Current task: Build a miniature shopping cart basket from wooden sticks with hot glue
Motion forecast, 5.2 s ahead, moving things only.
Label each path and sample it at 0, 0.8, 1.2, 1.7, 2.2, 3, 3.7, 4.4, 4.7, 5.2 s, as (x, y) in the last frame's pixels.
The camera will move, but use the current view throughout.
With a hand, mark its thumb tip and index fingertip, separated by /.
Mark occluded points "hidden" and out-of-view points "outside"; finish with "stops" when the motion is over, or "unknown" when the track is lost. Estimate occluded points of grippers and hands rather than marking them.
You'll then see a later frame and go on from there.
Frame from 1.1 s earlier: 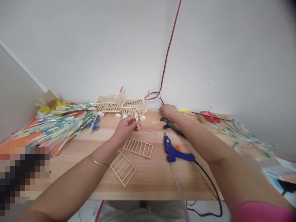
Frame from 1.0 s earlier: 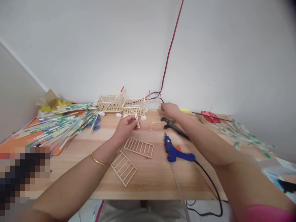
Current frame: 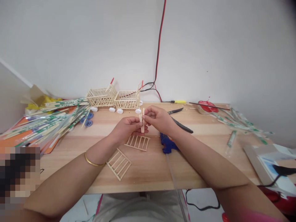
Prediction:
left hand: (146, 123)/(146, 124) (142, 121)/(142, 122) (143, 124)/(144, 126) (143, 128)/(144, 129) (143, 127)/(142, 125) (140, 129)/(141, 126) (140, 129)/(141, 127) (142, 128)/(144, 125) (144, 125)/(147, 129) (142, 122)/(142, 131)
right hand: (142, 117)/(145, 116) (140, 132)/(135, 115) (140, 127)/(138, 116) (140, 124)/(141, 127) (140, 125)/(144, 128) (141, 128)/(141, 130) (140, 127)/(140, 129) (141, 126)/(141, 128) (141, 122)/(142, 124) (144, 122)/(143, 116)

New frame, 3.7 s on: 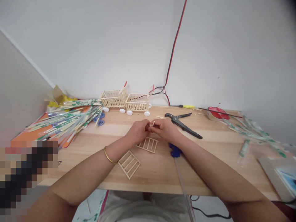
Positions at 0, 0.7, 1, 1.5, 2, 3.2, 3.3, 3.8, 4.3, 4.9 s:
black cutting pliers: (179, 123) (179, 123) (179, 123) (179, 123) hidden (164, 122) (163, 123) (163, 126) stops
bunch of short wooden sticks: (152, 125) (153, 124) (155, 122) (153, 121) (149, 124) (147, 116) (149, 117) (150, 119) (151, 118) (152, 121)
short wooden stick: (153, 123) (155, 123) (158, 120) (156, 119) (151, 120) (151, 114) (154, 115) (156, 118) stops
left hand: (148, 131)/(150, 129) (152, 130)/(154, 127) (154, 127)/(156, 131) (152, 124)/(152, 133) (151, 122)/(152, 125) (145, 120)/(148, 118) (146, 121)/(150, 117) (148, 122)/(153, 118) stops
right hand: (150, 129)/(149, 131) (151, 128)/(151, 130) (152, 124)/(152, 126) (154, 124)/(153, 119) unknown

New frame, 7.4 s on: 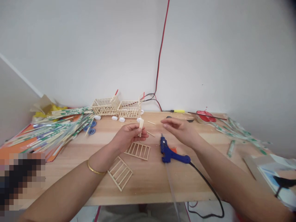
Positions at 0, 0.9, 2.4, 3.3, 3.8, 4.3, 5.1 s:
bunch of short wooden sticks: (141, 128) (144, 128) (143, 129) (148, 129) (148, 130) (148, 132) (151, 133)
left hand: (144, 130)/(144, 130) (143, 132)/(146, 132) (140, 135)/(142, 136) (98, 111)/(97, 113) unknown
right hand: (164, 125)/(161, 122) (144, 127)/(145, 132) (143, 132)/(144, 135) (150, 131)/(151, 133) (149, 132)/(148, 129) (149, 135)/(149, 130) (137, 136)/(140, 141)

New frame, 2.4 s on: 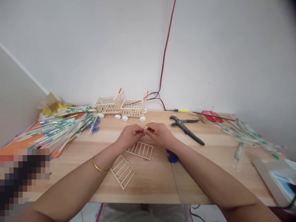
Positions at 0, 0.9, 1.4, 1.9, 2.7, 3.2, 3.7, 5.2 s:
bunch of short wooden sticks: (146, 129) (151, 128) (151, 130) (151, 131) (153, 133) (156, 135) stops
long wooden chopstick: hidden hidden hidden hidden (118, 116) (125, 120) (121, 120) (149, 123)
clear and green chopstick wrapper: hidden hidden hidden hidden (114, 112) (122, 116) (117, 116) (145, 129)
left hand: (143, 134)/(145, 136) (102, 109)/(100, 111) unknown
right hand: (146, 131)/(147, 135) (153, 131)/(154, 133) (152, 132)/(151, 129) (152, 134)/(152, 130) (140, 135)/(142, 141) (138, 142)/(146, 148) (142, 130)/(143, 142) (153, 121)/(152, 123)

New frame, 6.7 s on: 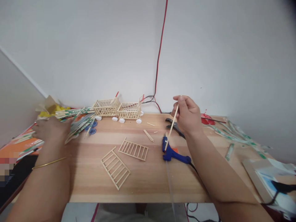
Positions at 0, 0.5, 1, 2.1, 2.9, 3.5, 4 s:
bunch of short wooden sticks: (148, 135) (148, 135) (144, 132) (135, 132) stops
long wooden chopstick: (173, 123) (152, 128) (140, 116) (127, 116) (133, 114) (135, 114) (132, 112)
right hand: (180, 98)/(173, 100) (156, 110)/(156, 114) (148, 136)/(150, 139) (138, 142)/(137, 135) (136, 142)/(137, 142) stops

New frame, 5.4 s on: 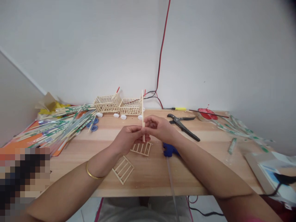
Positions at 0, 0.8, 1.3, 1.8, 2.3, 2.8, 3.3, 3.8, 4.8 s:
black cutting pliers: (181, 125) (181, 125) (181, 124) (171, 109) (161, 121) (160, 124) (160, 128) (160, 130) (159, 131)
bunch of short wooden sticks: (143, 132) (141, 126) (143, 129) (140, 125) (136, 120) (142, 127) (144, 134) (143, 136) (144, 137)
long wooden chopstick: (143, 115) (140, 109) (143, 112) (139, 113) (133, 113) (142, 112) (152, 118) (157, 121) (153, 119)
left hand: (148, 131)/(148, 132) (145, 127)/(144, 130) (146, 129)/(146, 133) (143, 125)/(144, 130) (138, 122)/(140, 124) (145, 128)/(147, 133) (147, 133)/(150, 137) (146, 133)/(150, 137) (148, 135)/(147, 141)
right hand: (143, 132)/(144, 124) (168, 132)/(165, 116) (185, 134)/(185, 121) (174, 125)/(170, 120) (170, 127)/(170, 123) (167, 134)/(164, 125) (169, 137)/(165, 127) (170, 138)/(166, 129) (164, 139)/(168, 138)

